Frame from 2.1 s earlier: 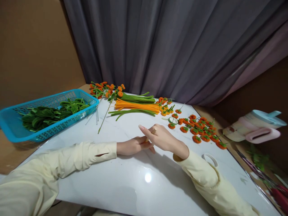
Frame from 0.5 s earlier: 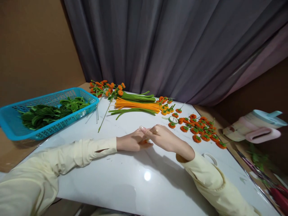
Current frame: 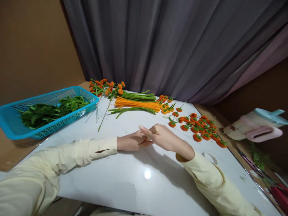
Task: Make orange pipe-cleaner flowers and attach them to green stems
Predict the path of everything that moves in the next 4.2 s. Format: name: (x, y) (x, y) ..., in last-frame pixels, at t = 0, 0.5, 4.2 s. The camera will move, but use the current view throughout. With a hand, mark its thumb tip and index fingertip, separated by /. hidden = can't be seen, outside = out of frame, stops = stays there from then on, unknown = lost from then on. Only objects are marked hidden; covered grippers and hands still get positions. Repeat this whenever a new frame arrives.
left hand: (153, 142)/(147, 146) (152, 141)/(149, 144) (149, 140)/(140, 142)
right hand: (139, 127)/(157, 139) (139, 127)/(152, 144) (238, 169)/(231, 175)

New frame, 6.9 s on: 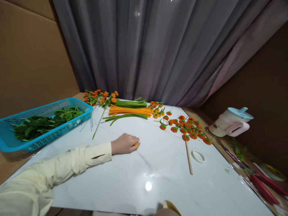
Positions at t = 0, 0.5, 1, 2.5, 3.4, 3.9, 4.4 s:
coiled orange pipe cleaner: (136, 144) (136, 144) (137, 144) (136, 144) (136, 144) (127, 137) (130, 134)
single green pipe cleaner: hidden hidden hidden hidden hidden (145, 68) (149, 83)
small bunch of green pipe cleaners: (126, 116) (126, 116) (126, 116) (131, 103) (123, 116) (128, 115) (128, 115)
left hand: (139, 144)/(134, 146) (139, 143)/(134, 146) (138, 143)/(134, 145) (138, 143)/(133, 145) (138, 143)/(133, 145) (138, 132)/(137, 137) (136, 121)/(138, 131)

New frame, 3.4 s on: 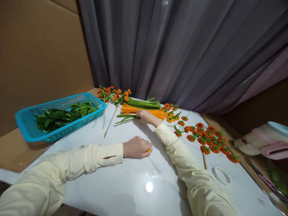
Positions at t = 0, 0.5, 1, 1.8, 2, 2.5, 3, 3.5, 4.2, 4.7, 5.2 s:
coiled orange pipe cleaner: (149, 150) (140, 142) (145, 140) (139, 153) (137, 153) (134, 149) (139, 135) (142, 136) (142, 128) (140, 125) (140, 125)
single green pipe cleaner: hidden (172, 67) (176, 86) (184, 126) (183, 125) (185, 123) (186, 146) (187, 165) (177, 166) (173, 169) (172, 167)
left hand: (150, 150)/(145, 151) (153, 138)/(151, 144) (152, 126)/(154, 138) (158, 124)/(160, 149) (158, 125)/(160, 150) (152, 128)/(159, 143) (141, 127)/(144, 122) (148, 125)/(152, 127) (143, 124)/(145, 124) stops
right hand: (140, 118)/(139, 119) (167, 86)/(166, 81) unknown

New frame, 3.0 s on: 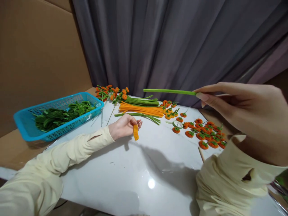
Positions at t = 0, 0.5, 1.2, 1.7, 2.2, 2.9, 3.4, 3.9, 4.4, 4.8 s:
coiled orange pipe cleaner: (135, 131) (139, 132) (139, 125) (137, 122) (137, 122) (137, 123) (141, 128) (144, 132) stops
single green pipe cleaner: (181, 139) (182, 159) (173, 160) (169, 163) (168, 162) (168, 161) (169, 162) (170, 162) (169, 163) (170, 167)
left hand: (137, 123)/(141, 119) (144, 122)/(148, 123) (140, 121)/(142, 121) (139, 119)/(141, 120) (138, 120)/(142, 120) (143, 123)/(142, 122) (146, 129)/(145, 126) (144, 123)/(147, 127) stops

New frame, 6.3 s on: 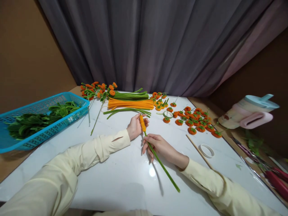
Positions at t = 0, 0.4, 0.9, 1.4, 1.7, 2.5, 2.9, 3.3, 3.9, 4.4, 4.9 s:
single green pipe cleaner: (156, 157) (156, 155) (154, 152) (148, 145) (147, 143) (147, 143) (143, 137) (145, 131) (143, 125) (143, 118) (144, 116)
right hand: (143, 137)/(144, 143) (144, 136)/(145, 141) (144, 134)/(146, 139) (143, 138)/(145, 144) (143, 137)/(145, 144) (142, 136)/(145, 143) (140, 141)/(143, 149) (143, 136)/(145, 145) (141, 140)/(146, 146) (139, 144)/(146, 150) (142, 140)/(145, 147)

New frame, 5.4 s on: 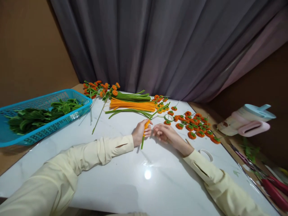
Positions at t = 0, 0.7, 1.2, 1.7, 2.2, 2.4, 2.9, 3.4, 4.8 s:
coiled orange pipe cleaner: (146, 127) (152, 132) (136, 135) (131, 134) (133, 131) (138, 130) (141, 131) (145, 132) (137, 135)
single green pipe cleaner: (152, 116) (164, 123) (148, 132) (142, 128) (145, 130) (147, 132) (149, 133) (152, 134) (147, 131)
left hand: (150, 120)/(151, 124) (158, 127)/(159, 132) (146, 128)/(142, 135) (139, 126)/(135, 132) (143, 125)/(141, 130) (143, 136)/(140, 130) (142, 135)/(138, 135) (148, 134)/(143, 138) (146, 128)/(139, 136)
right hand: (155, 126)/(153, 130) (182, 111)/(174, 110) (138, 154)/(143, 153) (133, 150)/(137, 152) (139, 153)/(138, 154) (141, 153)/(140, 154) (142, 152)/(143, 155) (142, 153)/(141, 155) (141, 154)/(140, 154)

